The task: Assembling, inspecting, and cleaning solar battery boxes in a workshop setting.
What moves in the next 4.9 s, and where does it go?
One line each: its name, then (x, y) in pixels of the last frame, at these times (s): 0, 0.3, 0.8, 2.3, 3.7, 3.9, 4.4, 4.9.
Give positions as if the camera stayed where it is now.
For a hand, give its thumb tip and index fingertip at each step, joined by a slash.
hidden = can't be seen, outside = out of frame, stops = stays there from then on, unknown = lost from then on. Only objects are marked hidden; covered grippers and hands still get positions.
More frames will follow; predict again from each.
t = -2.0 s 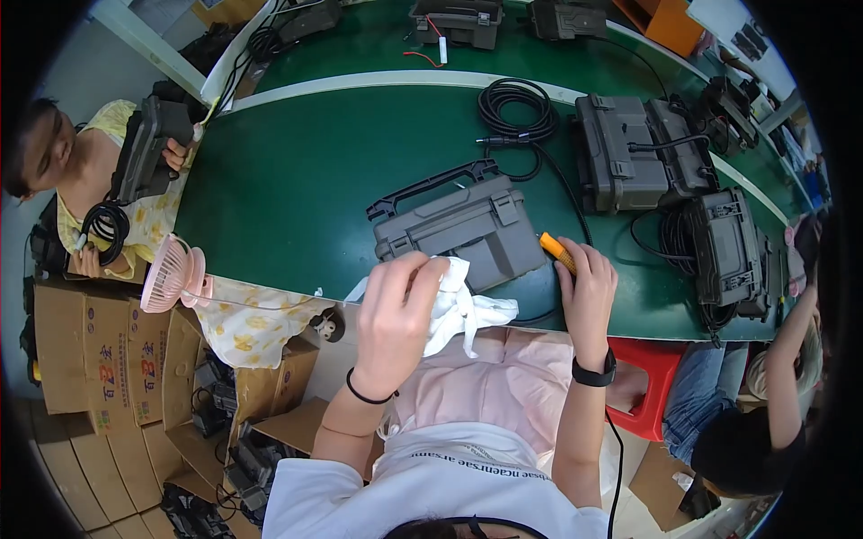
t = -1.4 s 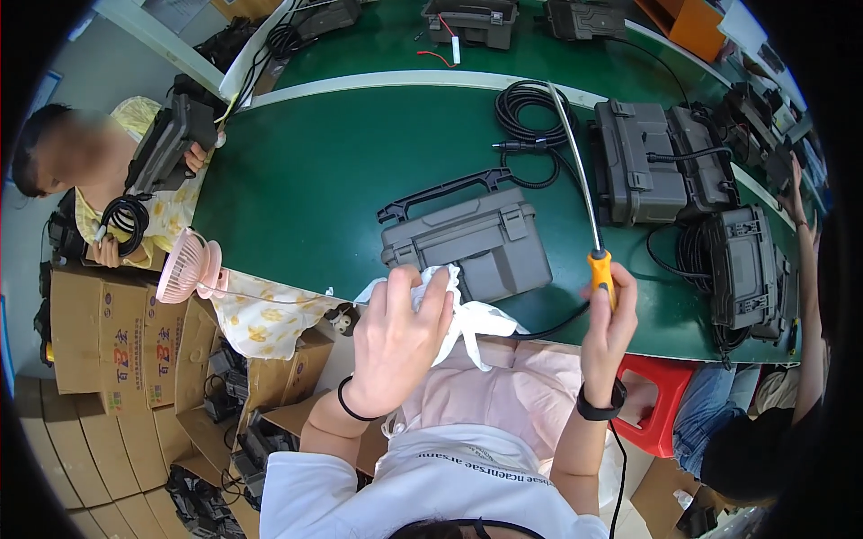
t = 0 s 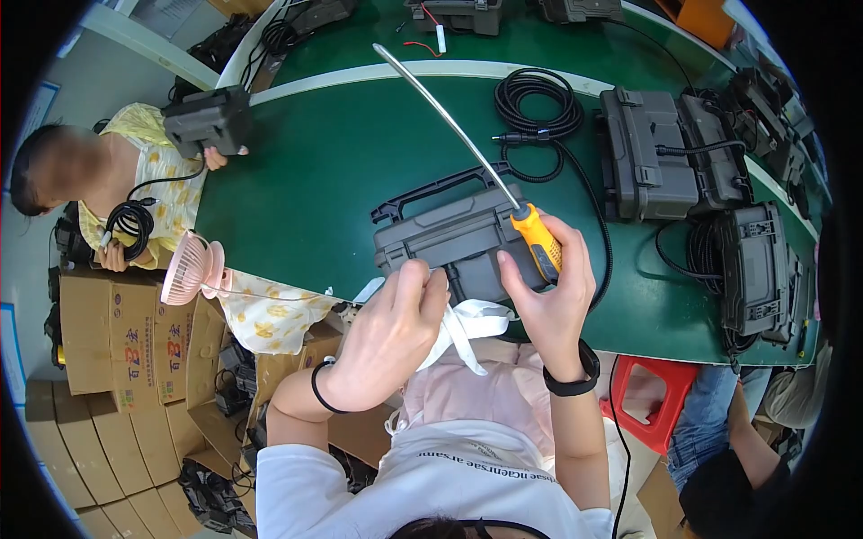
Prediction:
long screwdriver with yellow handle: (520, 213) (516, 209) (509, 214) (503, 217) (487, 222) stops
white cloth: (456, 327) (452, 326) (452, 323) (453, 320) (424, 352) (433, 313) (419, 343) (412, 339)
left hand: (432, 300)/(436, 274) (428, 305)/(431, 283) (431, 294)/(437, 272) (427, 293)/(428, 268) (415, 336)/(417, 319) (432, 286)/(438, 262) (408, 321)/(408, 299) (412, 329)/(408, 317)
right hand: (508, 253)/(540, 217) (508, 253)/(537, 216) (507, 253)/(534, 220) (508, 253)/(527, 225) (503, 250)/(516, 225) stops

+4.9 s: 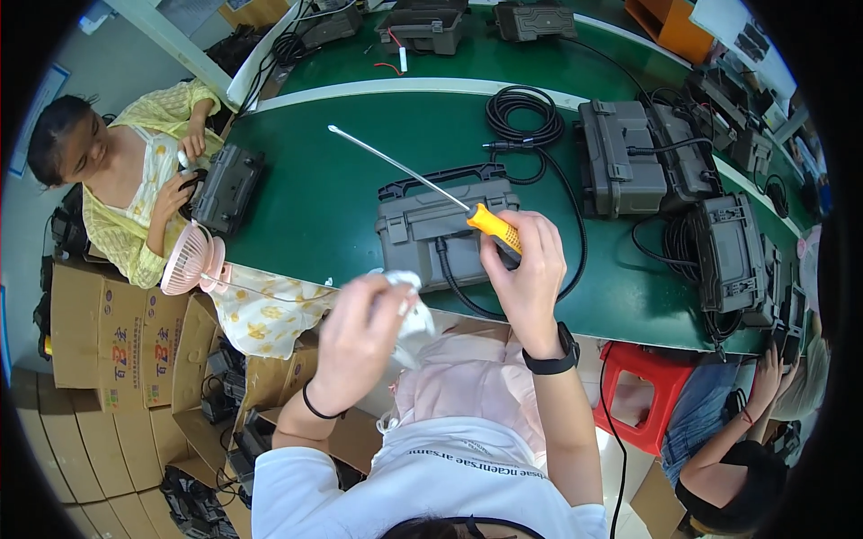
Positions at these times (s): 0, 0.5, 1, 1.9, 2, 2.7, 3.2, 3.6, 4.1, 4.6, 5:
long screwdriver with yellow handle: (475, 213) (473, 208) (560, 222) (616, 284) (612, 281) (561, 247) (516, 207) (521, 226) (518, 244) stops
white cloth: (409, 317) (433, 332) (401, 309) (622, 265) (620, 262) (629, 289) stops
gray battery box with cable: (445, 233) (442, 232) (451, 232) (437, 240) (436, 242) (334, 164) (323, 150) (331, 143) (444, 67) (460, 57) (460, 57)
gray battery box with cable: (423, 26) (423, 26) (423, 26) (423, 26) (423, 26) (423, 26) (423, 26) (423, 26) (423, 26) (390, 27) (358, 44)
white connector with red wires: (402, 59) (402, 59) (402, 59) (402, 59) (402, 59) (402, 59) (402, 59) (402, 59) (402, 59) (388, 76) (381, 87)
left hand: (409, 307)/(406, 294) (416, 333)/(429, 313) (391, 317)/(399, 303) (394, 267)/(363, 221) (394, 271)/(364, 225) (319, 197)/(270, 177) (306, 180)/(274, 156) (358, 184)/(355, 135) (458, 97)/(471, 68) (389, 57)/(392, 25) (367, 37)/(343, 33)
right hand: (492, 238)/(501, 215) (489, 236)/(503, 212) (553, 256)/(566, 236) (614, 296)/(630, 289) (610, 295)/(626, 289) (538, 261)/(553, 241) (491, 223)/(515, 199) (494, 247)/(506, 217) (495, 259)/(508, 237) (499, 257)/(507, 245) (496, 258)/(505, 248)

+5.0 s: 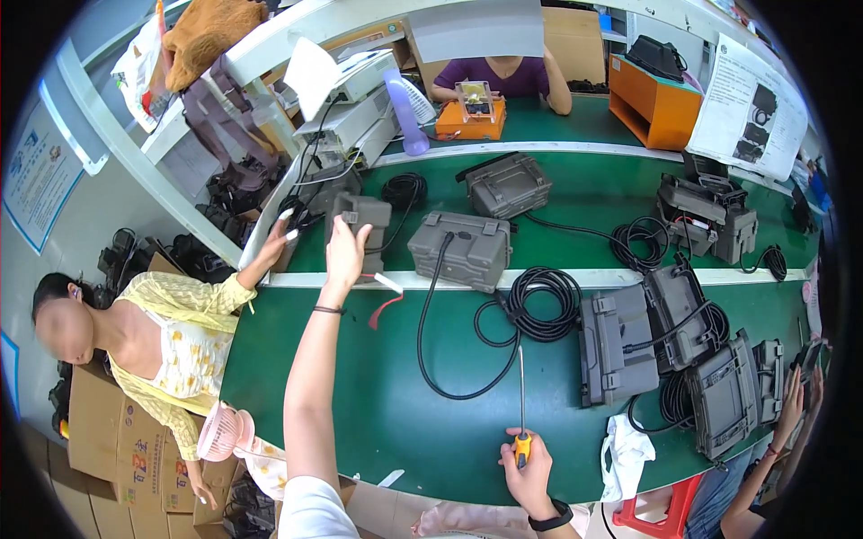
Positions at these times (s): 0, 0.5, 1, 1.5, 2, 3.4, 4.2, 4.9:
long screwdriver with yellow handle: (523, 437) (536, 451) (578, 471) (584, 445) (564, 456) (607, 429) (589, 426) (586, 402)
gray battery box with cable: (360, 226) (317, 398) (431, 454) (499, 433) (477, 445) (479, 471) (483, 445) (479, 438)
white connector with red wires: (387, 283) (359, 477) (385, 487) (413, 497) (442, 504) (473, 487) hidden hidden
left hand: (368, 224)/(344, 216) (308, 388)/(290, 371) (452, 513)/(469, 499) (445, 499)/(453, 482) (430, 501)/(427, 484) (444, 509)/(458, 513) (458, 460)/(422, 458) (437, 447)/(432, 444)
right hand: (504, 446)/(513, 436) (512, 464)/(522, 464) (548, 485)/(556, 467) (546, 469)/(567, 462) (525, 482)/(550, 472) (549, 448)/(579, 443) (546, 444)/(567, 442) (543, 421)/(566, 420)

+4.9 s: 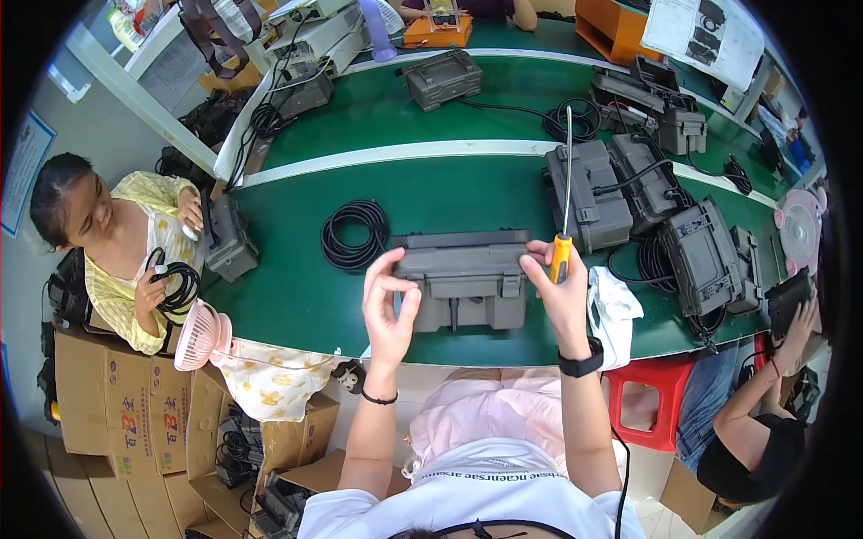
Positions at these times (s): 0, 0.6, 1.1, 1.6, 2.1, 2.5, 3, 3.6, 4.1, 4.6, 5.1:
long screwdriver with yellow handle: (564, 239) (554, 259) (548, 237) (536, 210) (528, 215) (557, 253) (550, 325) (521, 329) (514, 345) stops
gray battery box with cable: (461, 280) (461, 269) (461, 262) (459, 250) (469, 252) (463, 242) (464, 236) (448, 249) stops
left hand: (420, 289)/(414, 286) (415, 265)/(405, 234) (416, 264)/(397, 230) (417, 249)/(404, 212) (473, 256)/(461, 210) (460, 240)/(458, 199) (470, 215)/(456, 204) (417, 243)/(392, 224) (418, 251)/(389, 233) stops
right hand: (523, 258)/(546, 261) (510, 284)/(527, 273) (503, 252)/(522, 241) (500, 231)/(520, 233) (494, 232)/(509, 212) (536, 274)/(544, 261) (549, 349)/(560, 318) (532, 350)/(527, 327) (523, 366)/(522, 341) (518, 363)/(517, 343) (525, 363)/(518, 344)

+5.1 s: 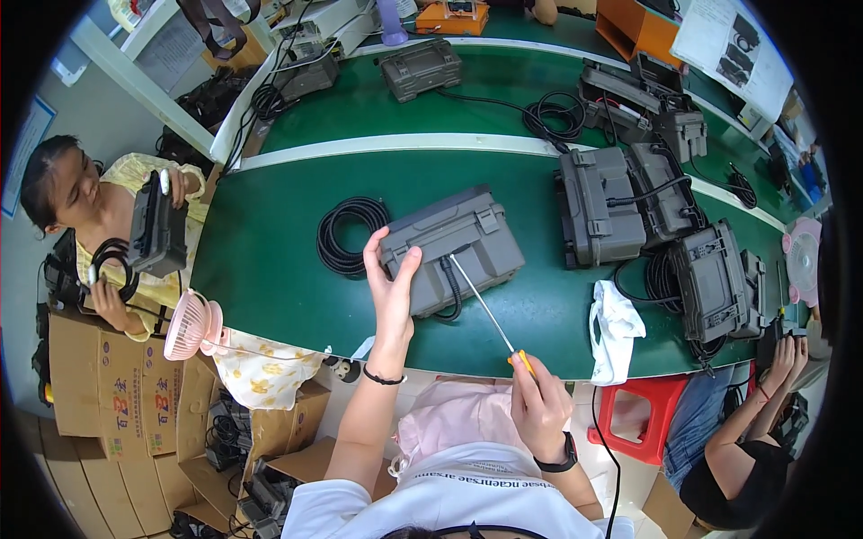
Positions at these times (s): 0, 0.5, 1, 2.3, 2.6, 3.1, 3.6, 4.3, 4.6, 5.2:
long screwdriver with yellow handle: (514, 352) (507, 346) (514, 351) (491, 353) (495, 354) (487, 355) (547, 326) (548, 319) (554, 320) (549, 325)
gray battery box with cable: (450, 251) (452, 246) (448, 241) (442, 241) (444, 241) (444, 240) (363, 248) (316, 210) stops
gray battery box with cable: (618, 100) (618, 100) (618, 100) (618, 100) (618, 100) (618, 100) (618, 100) (618, 100) (618, 100) (597, 79)
left hand: (417, 248)/(387, 228) (424, 252)/(390, 227) (422, 251)/(387, 226) (414, 256)/(380, 230) (417, 255)/(381, 230) (417, 256)/(383, 231) (338, 269)/(304, 262) (354, 232)/(334, 215) (465, 170)/(467, 153) (574, 120)/(578, 95)
right hand: (521, 376)/(516, 357) (514, 375)/(508, 351) (521, 370)/(518, 339) (492, 380)/(486, 355) (500, 378)/(489, 356) (493, 375)/(486, 349) (540, 348)/(557, 309) (541, 332)/(551, 307) (546, 333)/(551, 308) (539, 338)/(546, 316)

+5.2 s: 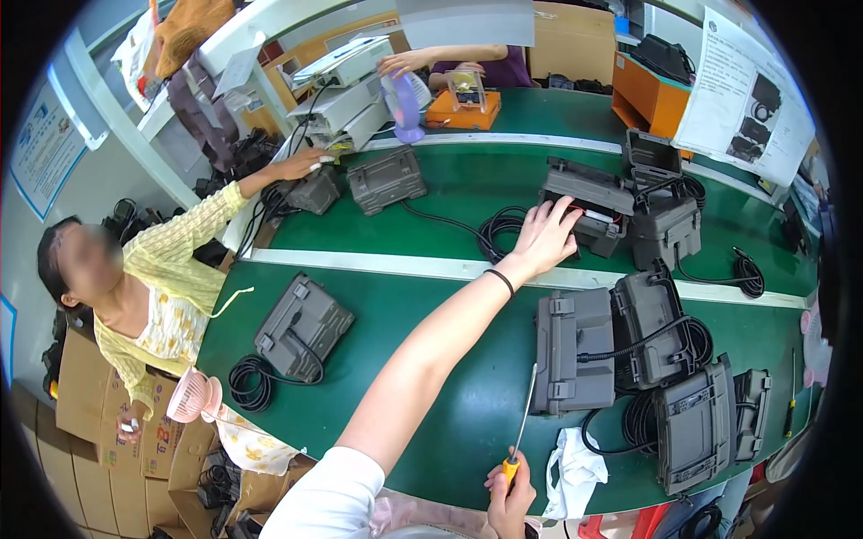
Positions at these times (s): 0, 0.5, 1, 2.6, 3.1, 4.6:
long screwdriver with yellow handle: (512, 459) (510, 458) (511, 455) (526, 448) (524, 461) (518, 463)
gray battery box with cable: (587, 206) (579, 209) (558, 163) (432, 429) (437, 437) (425, 451)
coiled black cable: hidden hidden hidden (418, 460) (389, 446) (345, 422)
left hand: (572, 237)/(579, 207) (564, 244)/(558, 219) (523, 199)/(525, 173) (381, 424)/(366, 382) (368, 452)/(333, 426) (420, 492)/(419, 470)

